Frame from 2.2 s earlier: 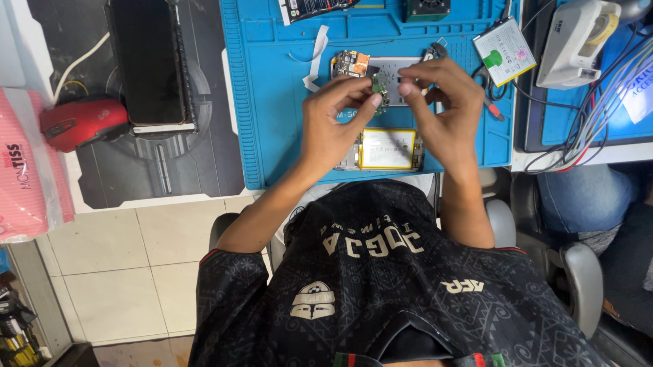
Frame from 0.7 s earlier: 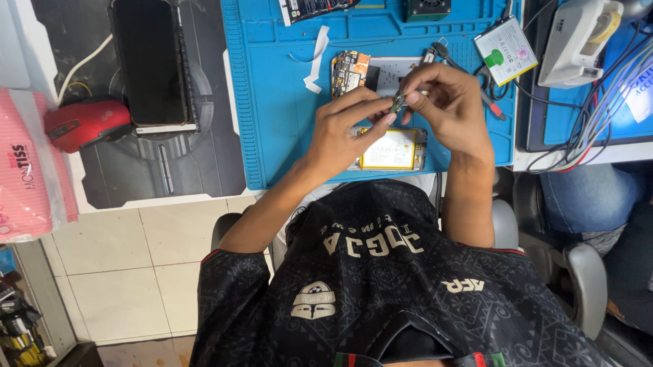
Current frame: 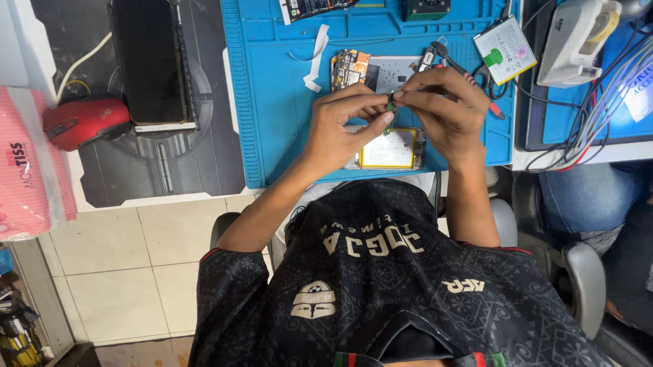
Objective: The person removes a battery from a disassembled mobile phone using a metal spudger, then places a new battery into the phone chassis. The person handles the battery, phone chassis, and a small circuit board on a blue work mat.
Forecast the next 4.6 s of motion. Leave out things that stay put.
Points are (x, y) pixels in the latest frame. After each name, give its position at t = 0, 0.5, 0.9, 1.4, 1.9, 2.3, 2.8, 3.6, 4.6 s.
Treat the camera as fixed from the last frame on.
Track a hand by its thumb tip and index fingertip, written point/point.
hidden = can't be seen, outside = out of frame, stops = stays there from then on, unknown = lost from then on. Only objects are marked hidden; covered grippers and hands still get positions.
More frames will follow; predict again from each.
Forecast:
small green circuit board: (390, 110) (390, 107) (389, 106) (391, 108) (391, 109) (395, 112) (393, 120) (383, 109) (376, 101)
left hand: (390, 117)/(392, 101) (388, 117)/(392, 98) (389, 114)/(388, 96) (389, 117)/(390, 102) (390, 120)/(391, 102) (389, 118)/(395, 100) (387, 126)/(396, 111) (371, 100)/(399, 97) (369, 92)/(392, 84)
right hand: (397, 101)/(399, 94) (401, 98)/(401, 92) (394, 95)/(400, 81) (398, 99)/(404, 91) (402, 98)/(406, 93) (411, 100)/(412, 98) (414, 106)/(414, 106) (403, 96)/(405, 94) (411, 74)/(416, 70)

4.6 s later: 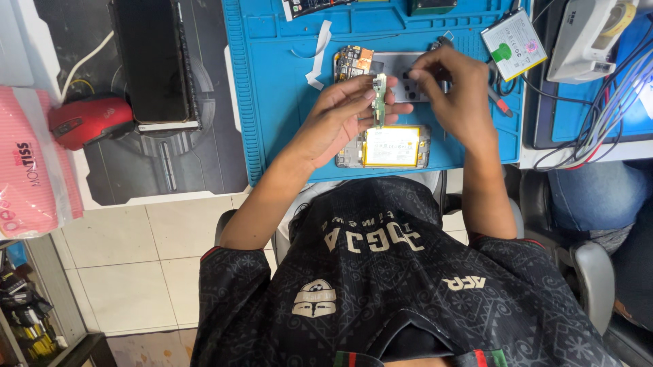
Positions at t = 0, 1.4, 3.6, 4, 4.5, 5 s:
small green circuit board: (380, 100) (382, 83) (381, 72) stops
left hand: (372, 90)/(396, 82) (373, 87)/(370, 72) (367, 84)/(370, 58) stops
right hand: (416, 72)/(421, 68) (413, 36)/(420, 28) outside outside outside outside

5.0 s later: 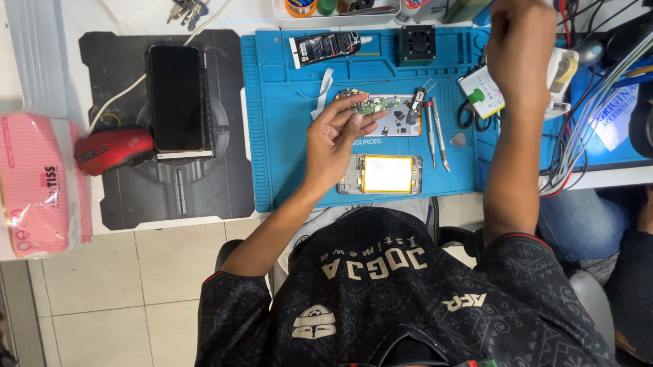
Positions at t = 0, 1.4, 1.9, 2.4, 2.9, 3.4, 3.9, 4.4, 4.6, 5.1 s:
small green circuit board: (375, 105) (372, 106) (371, 103) (374, 102) (374, 102) (390, 137) (391, 150) (389, 149) (381, 122) (366, 111)
black cleaning brush: hidden (464, 83) (473, 96) (395, 136) (407, 147) (494, 110) (503, 116) (493, 115) (439, 129) (398, 142)
left hand: (359, 117)/(365, 98) (353, 112)/(362, 97) (355, 114)/(361, 97) (355, 114)/(359, 100) (354, 116)/(358, 101) (360, 155)/(367, 133) (362, 170)/(368, 145) (362, 168)/(366, 144) (355, 144)/(355, 129) (346, 132)/(345, 119)
right hand: (507, 15)/(498, 13) (474, 82)/(467, 66) (468, 105)/(466, 91) (390, 141)/(386, 124) (399, 148)/(403, 132) (431, 131)/(428, 116) (429, 142)/(428, 133) (426, 138)/(422, 125) (415, 140)/(413, 107) (395, 132)/(399, 115)

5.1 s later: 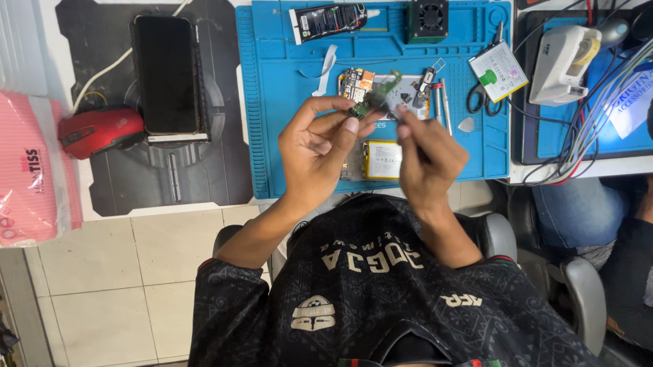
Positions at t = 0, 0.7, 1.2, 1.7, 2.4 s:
left hand: (353, 119)/(353, 104) (360, 124)/(363, 99) (362, 119)/(361, 103) (362, 119)/(362, 106) (359, 114)/(354, 84)
right hand: (405, 119)/(410, 100) (405, 124)/(405, 108) (400, 125)/(399, 108) (408, 120)/(409, 103) (409, 122)/(408, 111)

